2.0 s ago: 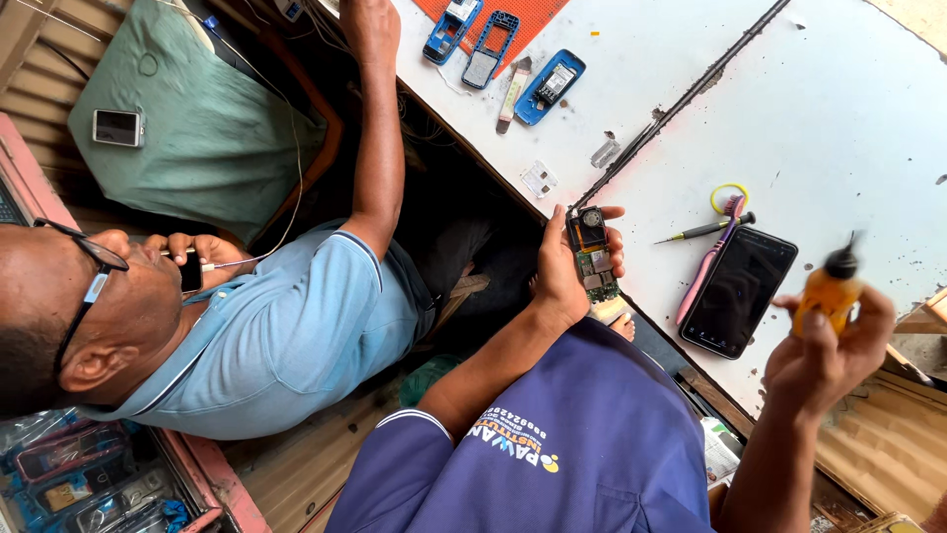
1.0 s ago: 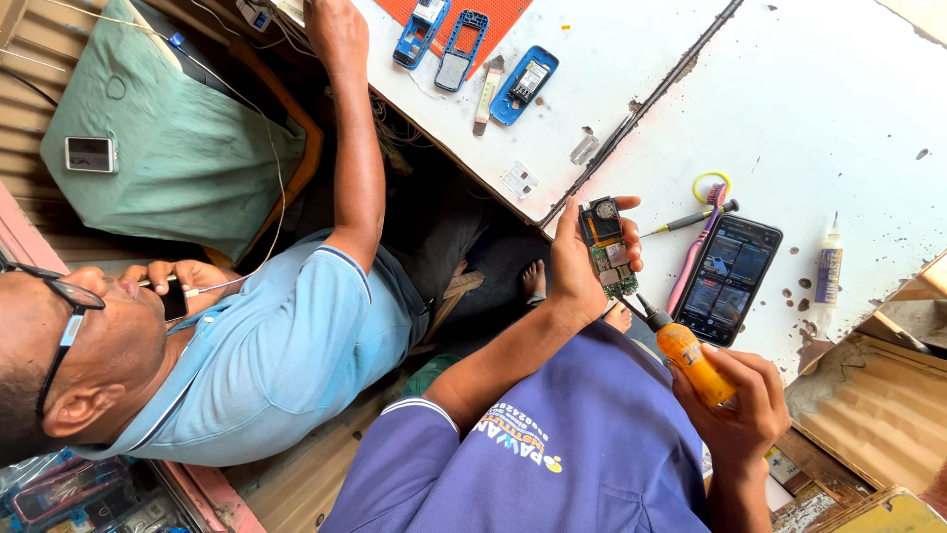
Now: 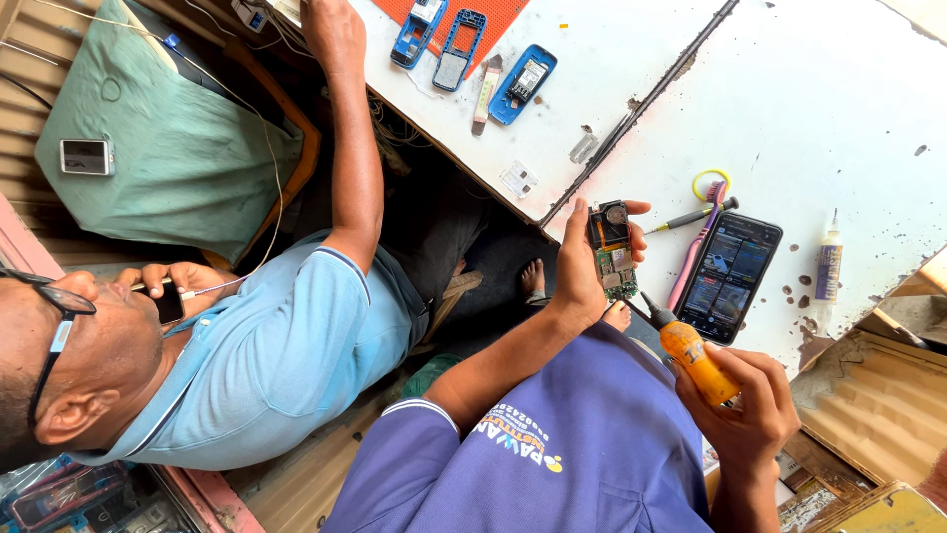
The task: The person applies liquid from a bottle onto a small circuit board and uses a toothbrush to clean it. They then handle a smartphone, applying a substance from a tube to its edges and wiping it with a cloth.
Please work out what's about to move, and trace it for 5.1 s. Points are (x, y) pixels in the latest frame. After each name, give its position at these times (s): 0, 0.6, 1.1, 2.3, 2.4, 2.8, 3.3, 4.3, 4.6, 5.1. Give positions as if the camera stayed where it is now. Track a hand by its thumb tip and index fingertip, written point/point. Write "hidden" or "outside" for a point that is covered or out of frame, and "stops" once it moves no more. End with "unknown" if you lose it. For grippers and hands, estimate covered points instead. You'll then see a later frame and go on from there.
small phone circuit board: (614, 250) (616, 253) (621, 260) (623, 258) (624, 259) (618, 254) (601, 244) (582, 248) (581, 253) (565, 242)
orange squeeze bottle with black nozzle: (695, 360) (682, 353) (687, 341) (690, 346) (690, 347) (677, 356) (785, 330) (822, 245) stops
pink toothbrush: (697, 247) (697, 247) (697, 247) (697, 247) (697, 247) (697, 247) (697, 247) (697, 247) (697, 247) (723, 233)
left hand: (577, 202)/(644, 209) (581, 202)/(647, 213) (592, 209)/(657, 223) (596, 204)/(659, 221) (596, 205)/(660, 222) (588, 202)/(650, 216) (568, 194)/(628, 204) (550, 201)/(596, 199) (554, 203)/(603, 203) (531, 192)/(582, 187)
right hand: (681, 365)/(715, 347) (668, 357)/(701, 340) (675, 346)/(709, 329) (676, 351)/(709, 333) (675, 350)/(707, 333) (666, 365)/(695, 346) (758, 343)/(804, 339) (767, 307)/(793, 300) (686, 257)/(702, 246) (705, 243)/(714, 245)

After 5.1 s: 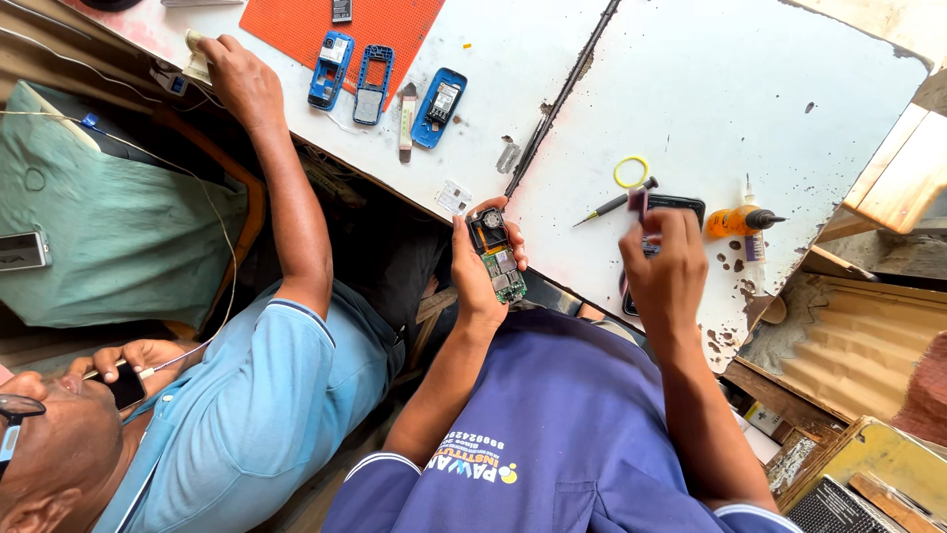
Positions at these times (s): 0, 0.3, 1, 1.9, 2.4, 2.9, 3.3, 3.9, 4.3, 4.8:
small phone circuit board: (497, 256) (519, 244) (532, 245) (535, 247) (529, 255) (529, 243) (509, 239) (489, 250) stops
pink toothbrush: (639, 222) (616, 327) (564, 302) (584, 265) (559, 288) (555, 279) (553, 300) (684, 266) (697, 302) (696, 292)
left hand: (454, 214)/(503, 200) (474, 203)/(525, 187) (485, 208)/(533, 189) (487, 222)/(529, 194) (486, 223)/(526, 197) (487, 217)/(528, 195) (461, 208)/(502, 187) (446, 215)/(487, 199) stops
right hand: (632, 232)/(641, 232) (610, 337)/(608, 313) (599, 321)/(580, 297) (595, 305)/(580, 284) (584, 302)/(568, 277) (581, 299)/(563, 272) (583, 310)/(574, 283) (681, 287)/(677, 265) (690, 315)/(685, 293) (688, 307)/(686, 289)

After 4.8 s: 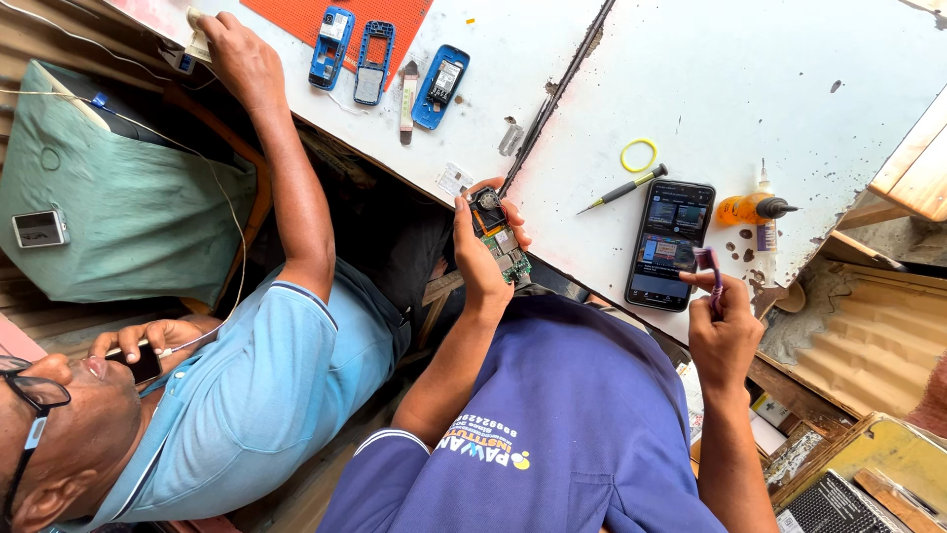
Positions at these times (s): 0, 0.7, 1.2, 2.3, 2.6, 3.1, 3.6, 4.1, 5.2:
small phone circuit board: (499, 237) (502, 238) (502, 238) (502, 239) (501, 238) (522, 242) (528, 243) (521, 235) (518, 243)
pink toothbrush: (713, 281) (745, 283) (712, 275) (693, 249) (705, 241) (753, 308) (693, 263) (623, 292) (550, 286)
left hand: (456, 198)/(500, 182) (457, 200)/(501, 184) (458, 200)/(502, 184) (459, 200)/(504, 185) (457, 201)/(501, 185) (491, 199)/(536, 188) (494, 200)/(539, 191) (476, 191)/(529, 178) (504, 203)/(514, 179)
right hand: (705, 296)/(703, 277) (728, 297)/(730, 284) (702, 290)/(709, 268) (688, 272)/(690, 243) (692, 262)/(692, 237) (723, 305)/(716, 281) (690, 276)/(688, 237) (628, 326)/(630, 292) (580, 314)/(567, 277)

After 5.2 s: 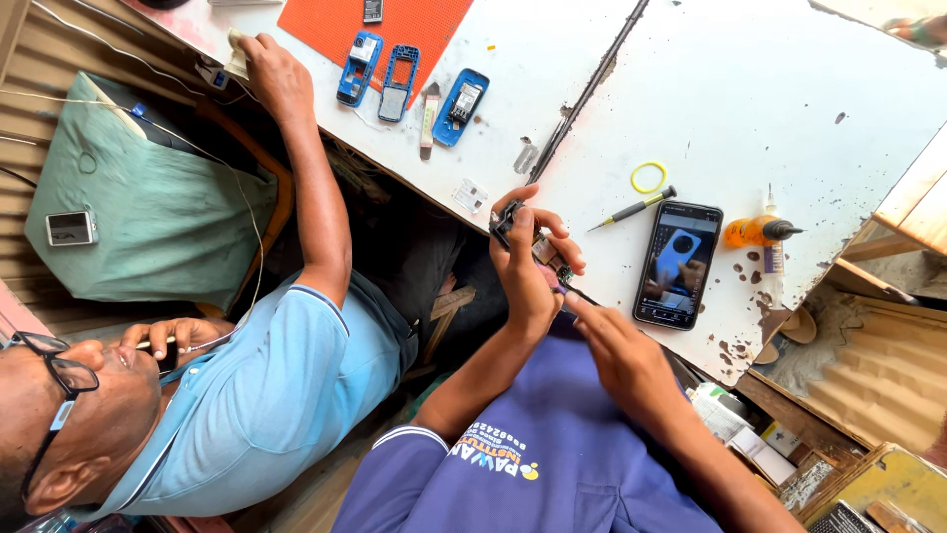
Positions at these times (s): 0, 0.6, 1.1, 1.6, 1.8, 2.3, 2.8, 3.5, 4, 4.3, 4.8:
pink toothbrush: (564, 293) (573, 286) (563, 296) (570, 295) (567, 293) (569, 288) (568, 305) (571, 284) (570, 299) (565, 306) (580, 279)
left hand: (525, 209)/(534, 187) (507, 218)/(544, 192) (500, 211)/(553, 197) (491, 209)/(541, 197) (497, 213)/(548, 201) (499, 213)/(546, 203) (494, 211)/(541, 202) (484, 209)/(528, 201) (496, 210)/(528, 202) (498, 209)/(530, 202) (504, 210)/(531, 204)

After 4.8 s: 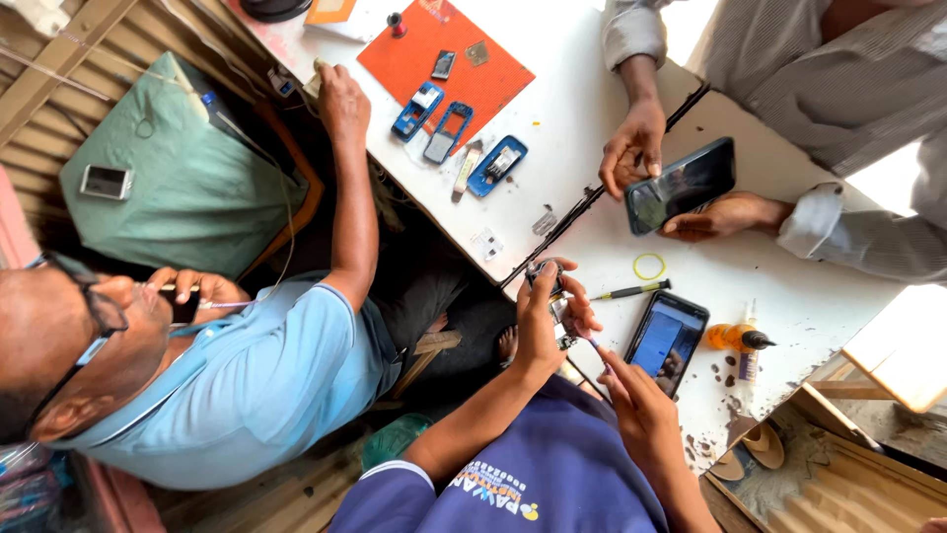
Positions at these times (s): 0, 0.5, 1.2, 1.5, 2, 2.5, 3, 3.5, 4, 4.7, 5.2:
pink toothbrush: (596, 346) (581, 350) (572, 360) (593, 339) (570, 357) (590, 330) (589, 320) (571, 346) (588, 336) (701, 273) (730, 190)
right hand: (598, 391)/(595, 359) (596, 391)/(594, 355) (594, 387)/(594, 360) (594, 385)/(591, 352) (590, 378)/(589, 346) (587, 372)/(586, 337) (591, 364)/(590, 339) (592, 362)/(590, 337) (588, 380)/(585, 346) (666, 303)/(661, 304) (689, 226)/(672, 220)

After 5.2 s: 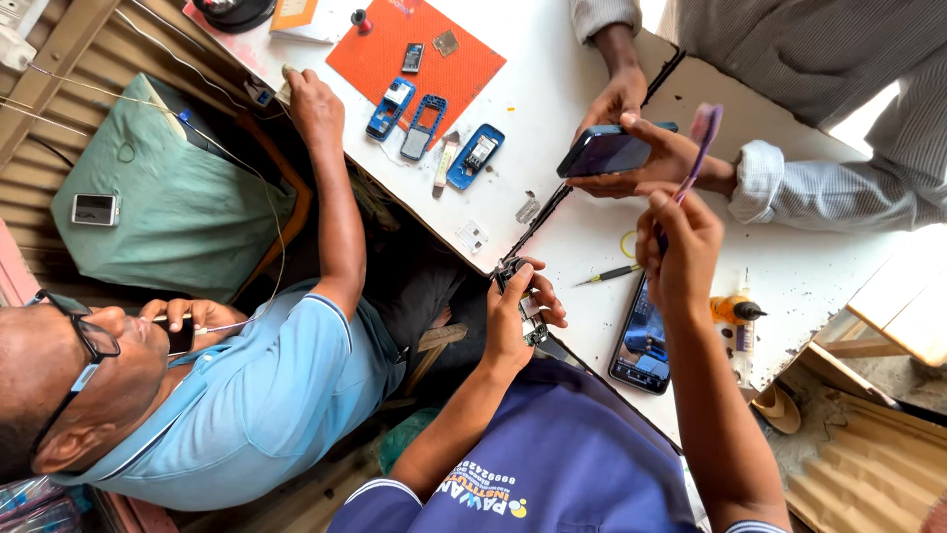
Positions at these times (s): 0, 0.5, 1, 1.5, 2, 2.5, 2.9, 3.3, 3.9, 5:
pink toothbrush: (694, 163) (668, 327) (712, 359) (692, 357) (686, 320) (681, 357) (689, 356) (687, 355) stops
right hand: (656, 204)/(639, 200) (641, 350)/(631, 343) (675, 364)/(657, 349) (660, 358)/(644, 344) (641, 343)/(631, 349) (649, 365)/(637, 371) (656, 364)/(642, 368) stops

